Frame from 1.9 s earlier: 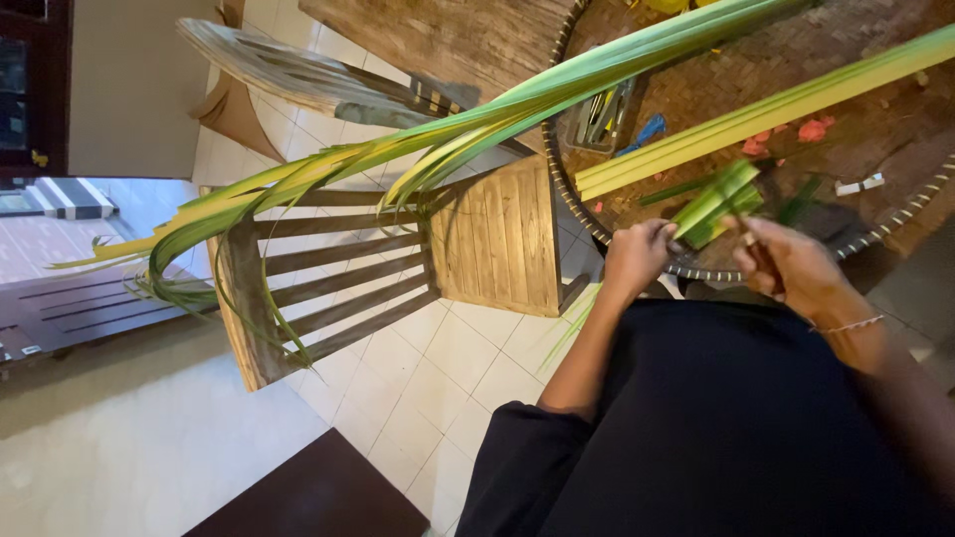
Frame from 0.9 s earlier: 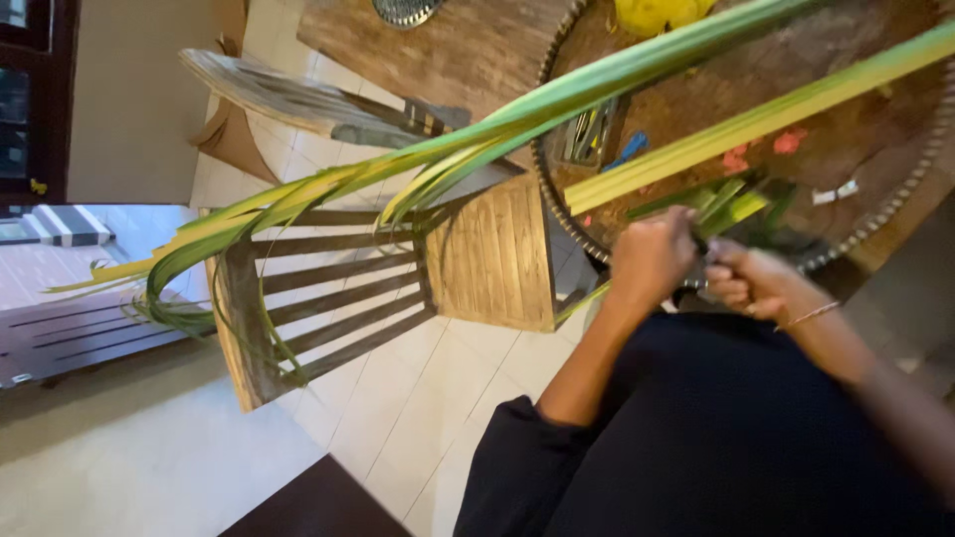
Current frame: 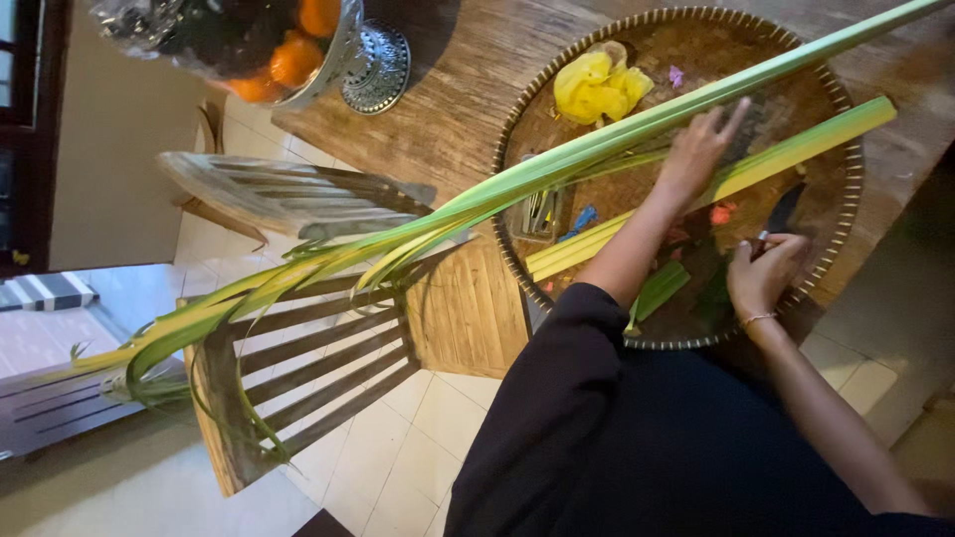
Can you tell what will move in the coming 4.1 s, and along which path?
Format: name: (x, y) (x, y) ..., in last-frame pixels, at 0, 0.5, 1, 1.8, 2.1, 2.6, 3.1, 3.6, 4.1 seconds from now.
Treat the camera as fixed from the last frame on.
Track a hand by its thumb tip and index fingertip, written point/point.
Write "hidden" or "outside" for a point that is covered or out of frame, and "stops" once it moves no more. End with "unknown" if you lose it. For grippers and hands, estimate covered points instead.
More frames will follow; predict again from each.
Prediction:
metal stapler: hidden hidden (567, 197) (820, 263) (802, 268) (791, 279) (780, 278) (784, 286) (729, 327)
yellow-green palm leaf strip: (724, 182) (724, 182) (724, 182) (724, 182) (724, 182) (734, 155) (745, 117) (377, 248) (647, 231)
bunch of thin green leaf offcuts: (649, 155) (691, 151) stops
left hand: (701, 139)/(747, 94) (544, 207)/(545, 192) (569, 213)/(558, 211) (678, 223)/(678, 191) (686, 216)/(684, 199) (690, 200)/(690, 183) (705, 180)/(700, 157) (492, 302)/(492, 280) (605, 235)/(621, 190)
right hand: (746, 226)/(774, 229) (607, 216)/(610, 212) (598, 208)/(599, 210) (835, 230)/(823, 242) (811, 229)/(800, 241) (788, 237)/(779, 247) (779, 242)/(770, 249) (760, 254)/(761, 241) (699, 337)/(668, 297)

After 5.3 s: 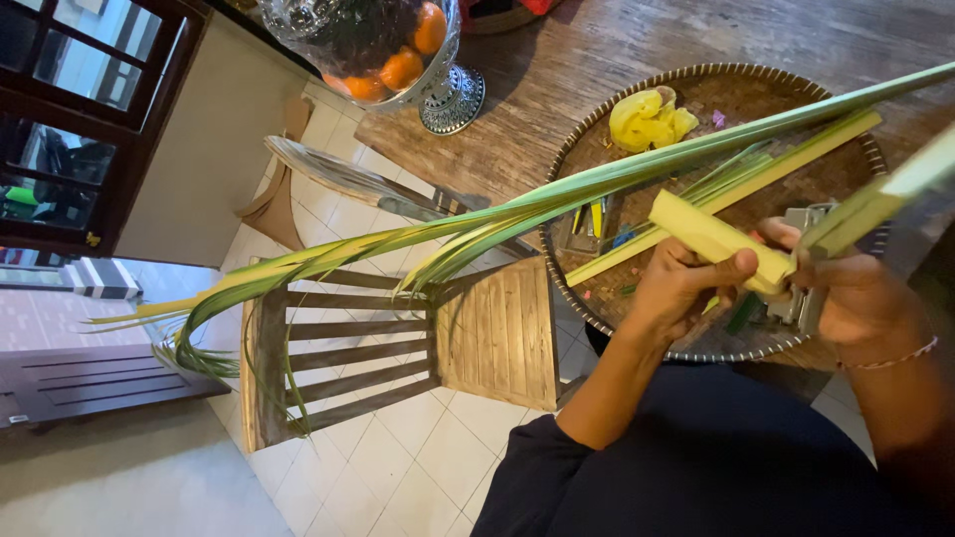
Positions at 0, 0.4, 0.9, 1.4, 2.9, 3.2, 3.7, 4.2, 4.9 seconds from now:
metal stapler: (806, 272) (821, 254) (809, 270) (806, 255) (914, 244) (880, 252) (820, 265) (831, 282) (763, 267)
yellow-green palm leaf strip: (806, 251) (769, 223) (793, 255) (754, 231) (791, 215) (744, 195) (791, 222) (796, 247) (765, 241)
left hand: (743, 263)/(744, 262) (687, 217)/(698, 205) (762, 257)/(755, 253) (744, 220)/(729, 227) (656, 200)/(692, 185) (566, 202)/(593, 175) (721, 234)/(721, 241) (748, 279)/(746, 259) (712, 273)/(700, 230)
right hand: (798, 251)/(794, 251) (814, 224)/(851, 219) (808, 254)/(809, 256) (789, 234)/(825, 227) (906, 220)/(883, 228) (944, 193)/(895, 190) (842, 208)/(817, 186) (793, 245)/(790, 221) (762, 297)/(748, 234)

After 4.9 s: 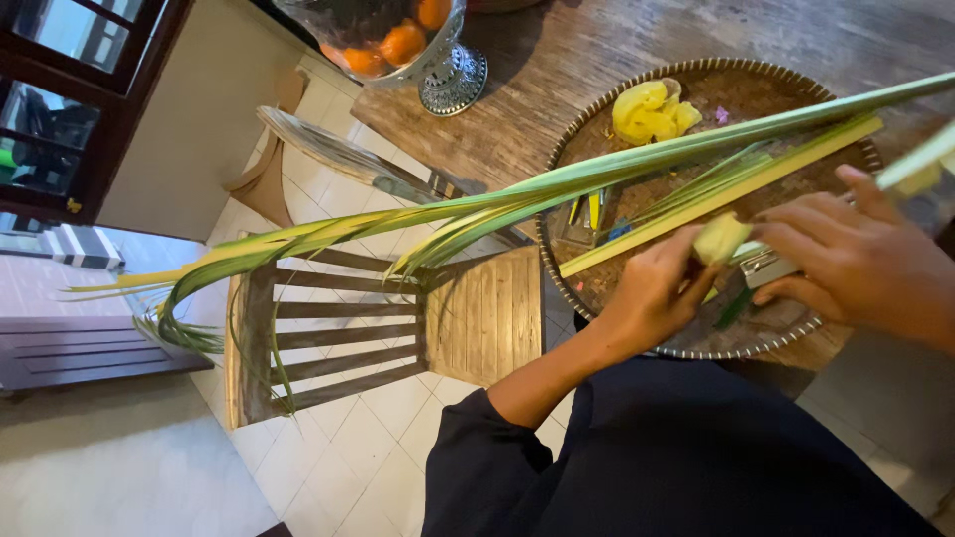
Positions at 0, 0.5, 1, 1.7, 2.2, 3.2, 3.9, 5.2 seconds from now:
metal stapler: (773, 265) (792, 258) (864, 260) (851, 259) (834, 242) (843, 255) (844, 264) (776, 276)
yellow-green palm leaf strip: (776, 239) (732, 228) (771, 221) (745, 233) (719, 243) (691, 194) (733, 226) (754, 190)
left hand: (722, 269)/(713, 224) (713, 249)/(706, 212) (659, 209)/(661, 183) (771, 266)/(763, 256) (756, 270)/(744, 238) (634, 211)/(626, 182) (756, 245)/(757, 244) (733, 282)/(711, 226)
right hand: (770, 296)/(760, 231) (774, 274)/(772, 219) (862, 222)/(859, 218) (808, 229)/(821, 222) (791, 263)/(799, 234) (836, 238)/(818, 242) (850, 207)/(832, 207) (765, 310)/(768, 245)

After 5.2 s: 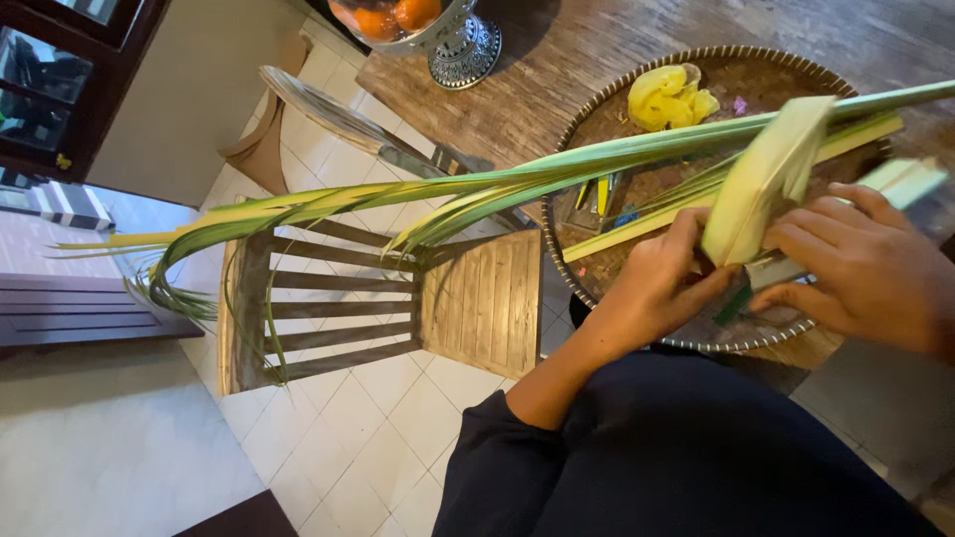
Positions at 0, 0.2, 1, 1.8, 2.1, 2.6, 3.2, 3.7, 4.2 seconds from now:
metal stapler: (779, 270) (783, 271) (779, 244) (606, 210) (599, 258) (626, 280) (619, 278) (619, 277) (630, 286)
yellow-green palm leaf strip: (764, 182) (758, 183) (723, 201) (706, 185) stops
small clear plastic tool box: (595, 198) (595, 198) (595, 198) (595, 198) (595, 198) (611, 201) (615, 209) stops
left hand: (740, 275)/(720, 218) (726, 265)/(712, 222) (710, 212)/(692, 194) (550, 230)/(549, 223) (577, 231)/(577, 217) (612, 240)/(601, 223) (603, 242)/(596, 225) (598, 234)/(600, 234) (615, 226)/(624, 220)
right hand: (766, 304)/(772, 239) (770, 294)/(777, 227) (817, 200)/(785, 216) (663, 182)/(652, 191) (654, 201)/(656, 201) (625, 232)/(636, 229) (608, 221)/(634, 210) (608, 207)/(613, 199) (625, 222)/(623, 192)

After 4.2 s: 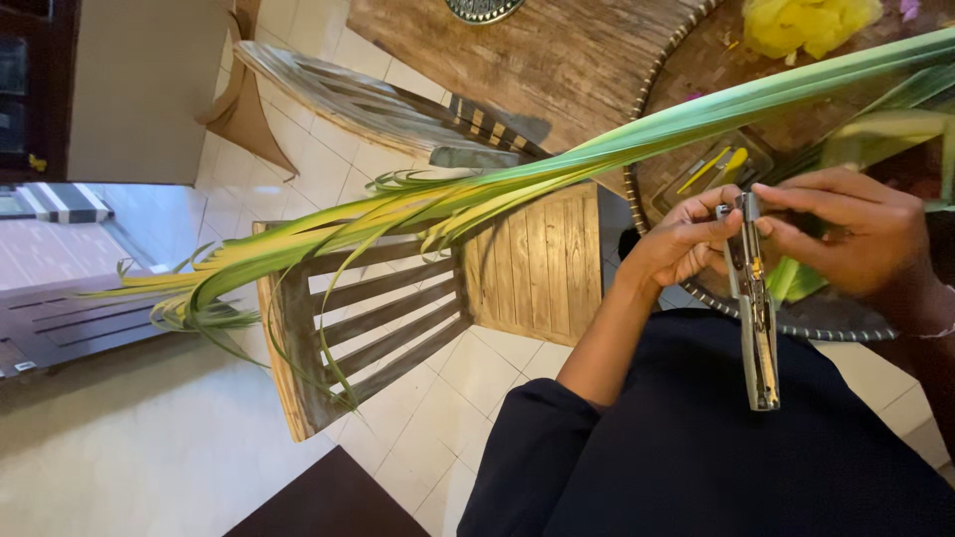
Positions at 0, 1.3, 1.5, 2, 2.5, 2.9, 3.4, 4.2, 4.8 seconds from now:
metal stapler: (752, 295) outside outside outside outside outside outside outside outside
yellow-green palm leaf strip: (895, 149) (894, 158) (856, 156) outside (886, 185) (943, 180) outside outside outside
left hand: (732, 215)/(743, 204) outside/(933, 131) (879, 195)/(873, 169) outside outside outside outside outside outside/(940, 250)
right hand: (767, 226)/(767, 185) outside outside outside outside outside outside outside outside

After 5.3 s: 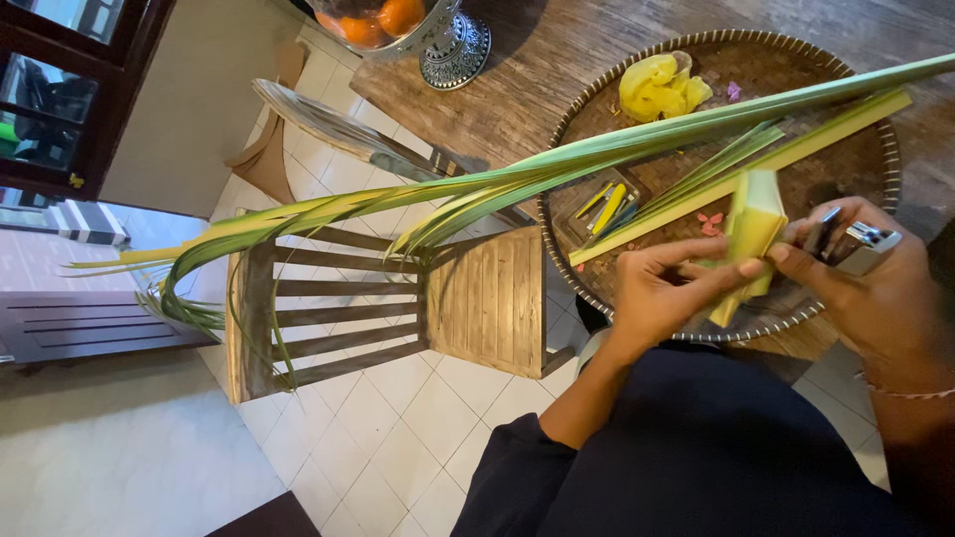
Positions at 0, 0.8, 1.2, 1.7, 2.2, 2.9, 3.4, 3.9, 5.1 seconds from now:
metal stapler: (851, 242) (786, 270) (786, 282) (801, 263) (807, 250) (878, 235) (877, 251) (834, 246) (759, 254)
yellow-green palm leaf strip: (751, 239) (762, 233) (768, 229) (701, 214) (732, 197) (798, 212) (805, 210) (815, 196) (878, 211)
yellow-green palm leaf strip: (736, 180) (736, 180) (736, 180) (736, 180) (736, 180) (736, 180) (742, 186) (741, 184) (613, 155)
left hand: (735, 275)/(725, 248) (734, 271)/(731, 243) (748, 282)/(736, 250) (717, 264)/(720, 205) (745, 250)/(760, 222) (712, 229)/(740, 209) (669, 223)/(677, 202) (686, 230)/(680, 206) (604, 158)/(618, 151)
right hand: (779, 253)/(805, 245) (784, 299)/(774, 250) (770, 296)/(765, 270) (776, 293)/(766, 231) (795, 274)/(796, 226) (827, 240)/(860, 235) (841, 250)/(870, 251) (802, 244)/(823, 248) (728, 289)/(723, 264)

